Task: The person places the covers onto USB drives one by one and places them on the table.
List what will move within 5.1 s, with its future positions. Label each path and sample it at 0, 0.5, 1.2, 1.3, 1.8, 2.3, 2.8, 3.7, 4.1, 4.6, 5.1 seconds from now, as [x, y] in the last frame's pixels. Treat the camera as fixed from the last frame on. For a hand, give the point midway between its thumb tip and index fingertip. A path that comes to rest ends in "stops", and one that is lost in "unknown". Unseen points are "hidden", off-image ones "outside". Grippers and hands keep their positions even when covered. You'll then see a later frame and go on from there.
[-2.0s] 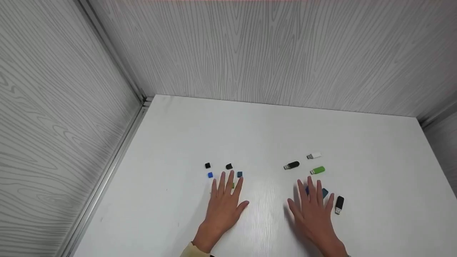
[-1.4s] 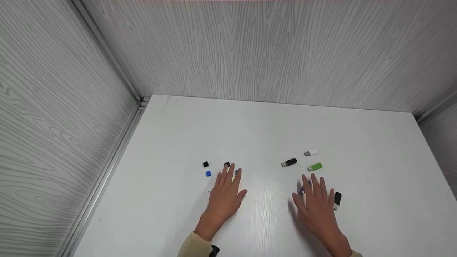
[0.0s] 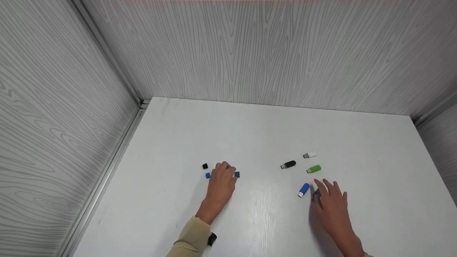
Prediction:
right hand: [313, 185] [321, 187] stops

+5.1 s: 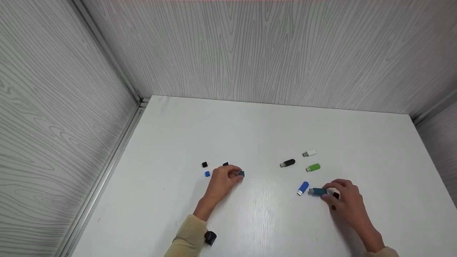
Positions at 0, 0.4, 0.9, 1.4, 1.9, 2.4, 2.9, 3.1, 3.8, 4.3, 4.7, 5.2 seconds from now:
teal USB cap: [242, 173] [244, 175] [246, 177] [248, 180] [253, 185] [257, 191] [257, 195] [258, 196] [259, 197] stops
teal USB drive: [318, 191] [317, 190] [307, 187] [294, 189] [285, 192] [279, 194] [275, 197] [273, 197] [270, 199] stops
left hand: [240, 171] [242, 173] [243, 174] [246, 177] [250, 182] [254, 189] [255, 192] [255, 194] stops
right hand: [320, 189] [319, 188] [309, 185] [296, 186] [287, 190] [282, 193] [277, 195] [276, 196] [273, 198] [271, 198] stops

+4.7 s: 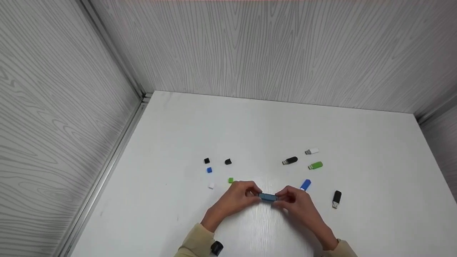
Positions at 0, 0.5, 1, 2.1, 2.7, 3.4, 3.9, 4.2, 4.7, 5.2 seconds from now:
left hand: [258, 193] [258, 194] [258, 195] [255, 197] [255, 196] [252, 189] [242, 180] [236, 178] [228, 178] [220, 175]
right hand: [272, 196] [270, 196] [269, 197] [268, 200] [268, 199] [270, 197] [281, 192] [289, 191] [300, 183] [305, 181]

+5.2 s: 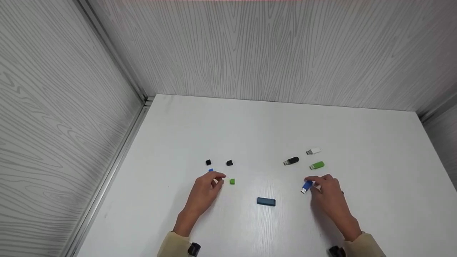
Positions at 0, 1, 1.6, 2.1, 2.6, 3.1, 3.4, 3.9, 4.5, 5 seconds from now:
blue USB cap: [211, 171] [211, 171] [211, 171] [211, 171] [211, 171] [211, 171] [212, 171] [211, 172] [210, 173] [220, 173]
blue USB drive: [307, 186] [306, 187] [305, 189] [306, 190] [306, 189] [306, 189] [306, 189] [305, 188] [302, 187] [294, 187]
left hand: [221, 176] [207, 172] [207, 170] [207, 169] [208, 168] [208, 168] [208, 168] [208, 169] [207, 170] [218, 171]
right hand: [307, 181] [305, 184] [305, 187] [306, 188] [306, 188] [306, 188] [306, 188] [306, 187] [303, 186] [295, 185]

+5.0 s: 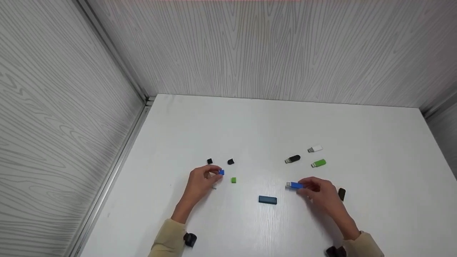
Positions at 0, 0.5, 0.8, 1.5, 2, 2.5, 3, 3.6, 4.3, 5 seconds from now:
blue USB cap: [221, 172] [236, 177] [241, 177] [251, 181] [254, 184] [258, 187] [260, 186] stops
blue USB drive: [295, 186] [289, 183] [288, 184] [281, 184] [277, 186] [274, 188] stops
left hand: [219, 170] [233, 174] [238, 175] [248, 178] [252, 182] [255, 183] [257, 184] [258, 183] stops
right hand: [296, 183] [290, 182] [289, 182] [283, 182] [277, 185] [275, 187] [274, 187] stops

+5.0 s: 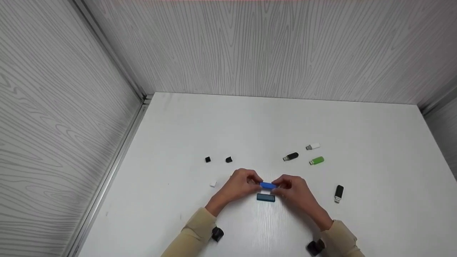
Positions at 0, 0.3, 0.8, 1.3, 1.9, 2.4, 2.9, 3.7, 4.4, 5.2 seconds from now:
left hand: [259, 182] [259, 182] [259, 182] [258, 182] [257, 183] [256, 181] [239, 169] [226, 161] stops
right hand: [268, 184] [268, 185] [268, 184] [268, 184] [269, 184] [269, 184] [272, 182] [282, 178] [289, 167] [288, 161]

